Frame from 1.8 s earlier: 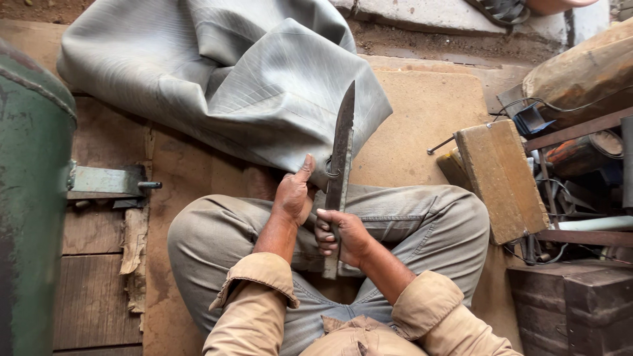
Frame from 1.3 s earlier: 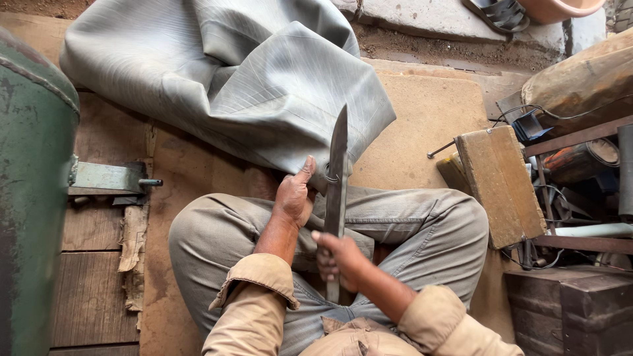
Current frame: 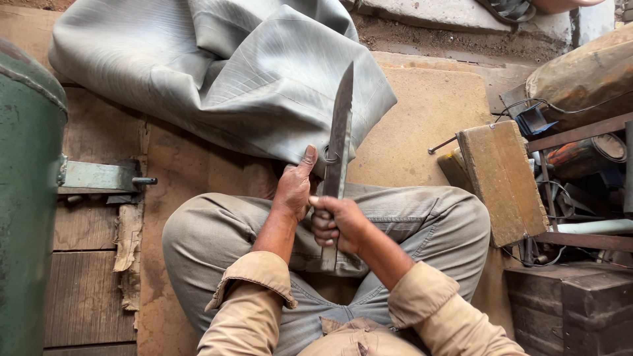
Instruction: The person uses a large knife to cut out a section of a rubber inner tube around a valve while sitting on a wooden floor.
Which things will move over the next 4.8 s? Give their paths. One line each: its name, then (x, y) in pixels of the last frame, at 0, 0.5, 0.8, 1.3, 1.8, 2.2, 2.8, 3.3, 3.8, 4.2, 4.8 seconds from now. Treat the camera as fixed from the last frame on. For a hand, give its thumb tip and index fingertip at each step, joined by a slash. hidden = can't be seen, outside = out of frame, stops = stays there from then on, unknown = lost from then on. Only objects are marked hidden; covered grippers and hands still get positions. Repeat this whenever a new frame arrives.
large metal knife: (336, 168) (338, 159) (333, 193) (333, 195) (332, 193) (370, 172) (353, 175) (349, 174) (340, 171) (341, 173) (344, 159)
left hand: (312, 142)/(316, 167) (309, 146)/(316, 167) (309, 148)/(325, 157) (337, 177)/(338, 171) (329, 158)/(331, 160) (318, 152)/(326, 154) (315, 156)/(324, 159) (312, 158)/(316, 157) (309, 156)/(314, 154) (311, 153)/(316, 152) (311, 150)/(319, 151)
right hand: (314, 196)/(333, 213) (312, 191)/(329, 209) (311, 223)/(328, 240) (316, 221)/(332, 238) (316, 220)/(331, 238) (340, 199)/(344, 220) (331, 206)/(333, 226) (328, 207)/(328, 225) (335, 202)/(319, 225) (341, 193)/(319, 218) (345, 183)/(341, 191)

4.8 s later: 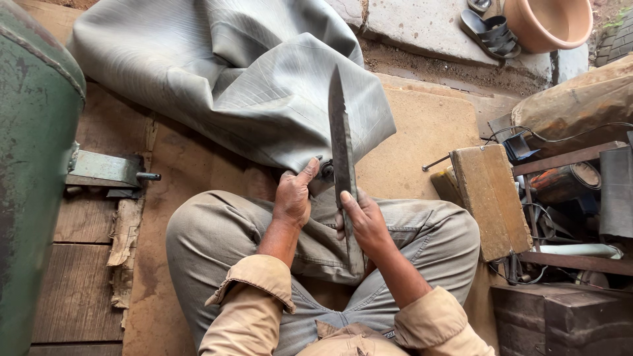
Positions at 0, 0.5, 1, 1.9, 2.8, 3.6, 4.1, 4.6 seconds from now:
large metal knife: (344, 171) (342, 160) (339, 175) (343, 203) (332, 170) (331, 191) (321, 164) (304, 176)
left hand: (313, 160)/(321, 162) (313, 162)/(321, 163) (311, 163)/(317, 164) (312, 164)/(321, 166) (308, 164)/(317, 166) (299, 159)/(309, 163) (295, 155)/(308, 163) (273, 181)/(280, 173)
right hand: (344, 194)/(339, 201) (339, 184)/(335, 194) (336, 198)/(335, 207) (342, 223)/(343, 234) (331, 189)/(331, 201) (330, 215)/(331, 226) (318, 183)/(318, 195) (299, 200)/(296, 206)

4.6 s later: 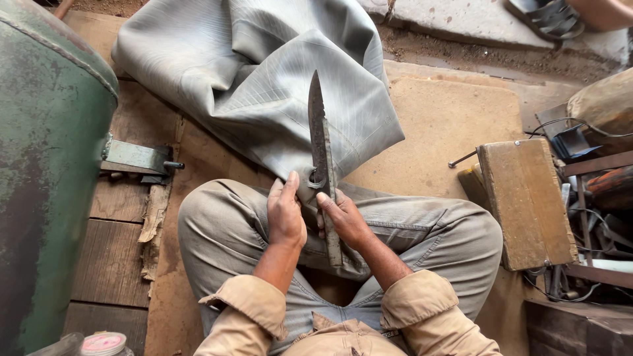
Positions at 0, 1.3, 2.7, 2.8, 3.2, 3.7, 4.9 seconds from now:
large metal knife: (324, 169) (321, 176) (342, 215) (341, 210) (328, 177) (331, 181) (321, 172)
left hand: (291, 173)/(300, 166) (289, 176)/(294, 156) (263, 155)/(291, 146) (263, 156)/(292, 148) (266, 159)/(297, 148) (266, 158)/(294, 148) (271, 163)/(290, 150)
right hand: (318, 193)/(316, 199) (318, 208)/(320, 213) (337, 242)/(343, 246) (335, 238)/(343, 245) (321, 201)/(331, 211) (326, 209)/(333, 214) (316, 199)/(325, 206)

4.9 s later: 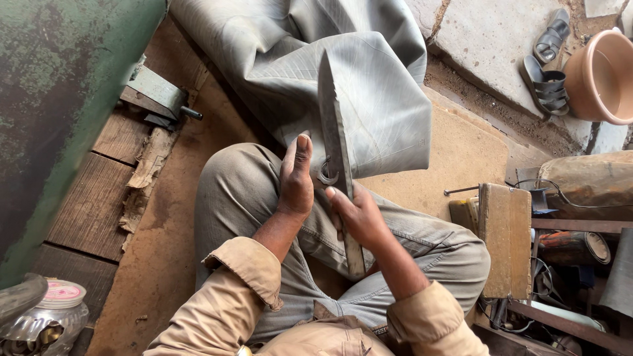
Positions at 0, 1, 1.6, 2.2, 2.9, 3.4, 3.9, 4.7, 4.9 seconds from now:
large metal knife: (339, 164) (341, 153) (341, 172) (354, 219) (337, 168) (335, 165) (328, 195) (342, 178) (340, 177)
left hand: (299, 141)/(308, 133) (293, 138)/(305, 135) (290, 136)/(303, 134) (290, 137)/(300, 134) (294, 138)/(317, 137) (291, 135)/(304, 130) (283, 136)/(305, 131) (290, 137)/(302, 133) (294, 145)/(300, 135)
right hand: (328, 189)/(332, 198) (343, 178)/(343, 186) (340, 197)/(345, 203) (354, 246)/(356, 252) (338, 188)/(341, 196) (338, 190)/(343, 197) (341, 234)/(343, 231) (345, 204)/(343, 215) (345, 199)/(342, 210)

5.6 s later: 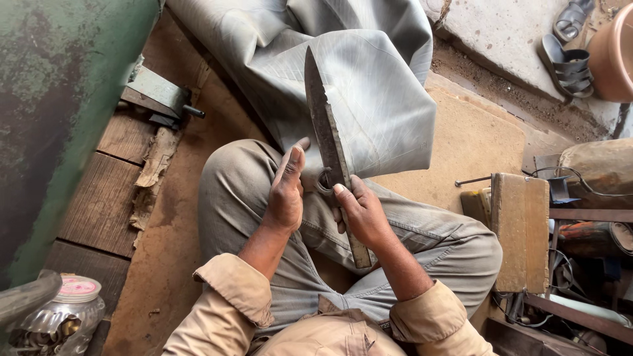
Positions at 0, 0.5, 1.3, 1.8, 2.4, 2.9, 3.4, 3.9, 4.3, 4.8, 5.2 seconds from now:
large metal knife: (334, 158) (333, 157) (345, 184) (372, 165) (422, 68) (356, 45) (434, 27) (430, 70) (436, 131) (387, 160) (376, 161)
gray rubber inner tube: (311, 69) (312, 66) (311, 62) (314, 48) (304, 50) (294, 60) (345, 52) (343, 76) (343, 71) (342, 59) (356, 46)
left hand: (291, 152)/(307, 140) (278, 144)/(306, 136) (294, 131)/(305, 122) (344, 108)/(349, 107) (340, 146)/(347, 150) (344, 156)/(353, 165) (324, 153)/(333, 140) (333, 153)/(316, 138) (328, 151)/(308, 135) (317, 162)/(309, 168) (327, 124)/(332, 128)
right hand: (337, 186)/(336, 195) (334, 184)/(337, 190) (345, 210)/(340, 213) (370, 195)/(363, 194) (410, 93)/(404, 84) (347, 62)/(362, 67) (428, 21)/(424, 38) (422, 81)/(428, 90) (420, 152)/(408, 150) (397, 169)/(368, 169) (368, 174)/(366, 168)

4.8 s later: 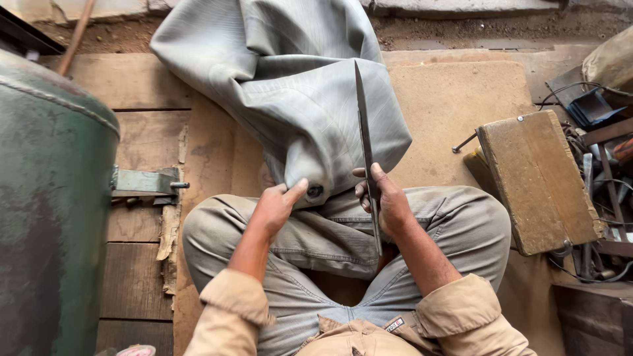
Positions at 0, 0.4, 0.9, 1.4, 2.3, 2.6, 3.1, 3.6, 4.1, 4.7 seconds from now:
large metal knife: (367, 158) (356, 163) (353, 182) (356, 180) (353, 177) (362, 210) (357, 198) (341, 169) (341, 167) (341, 173)
gray rubber inner tube: (289, 87) (290, 73) (290, 77) (296, 81) (296, 84) (297, 83) (293, 84) (296, 83) (287, 87) (294, 85)
left hand: (304, 185)/(303, 192) (295, 149)/(304, 150) (307, 156)/(318, 155) (315, 153)/(324, 153) (312, 153)/(326, 156) (308, 153)/(322, 155) (305, 154)/(320, 157) (306, 156)/(322, 155) (305, 172)/(307, 154) (311, 173)/(313, 155)
right hand: (378, 164)/(355, 173) (351, 179)/(352, 173) (351, 202)/(368, 166) (353, 200)/(369, 162) (350, 198)/(360, 149) (360, 230)/(372, 181) (355, 217)/(363, 169) (338, 186)/(344, 137) (341, 189)/(351, 143) (338, 194)/(350, 147)

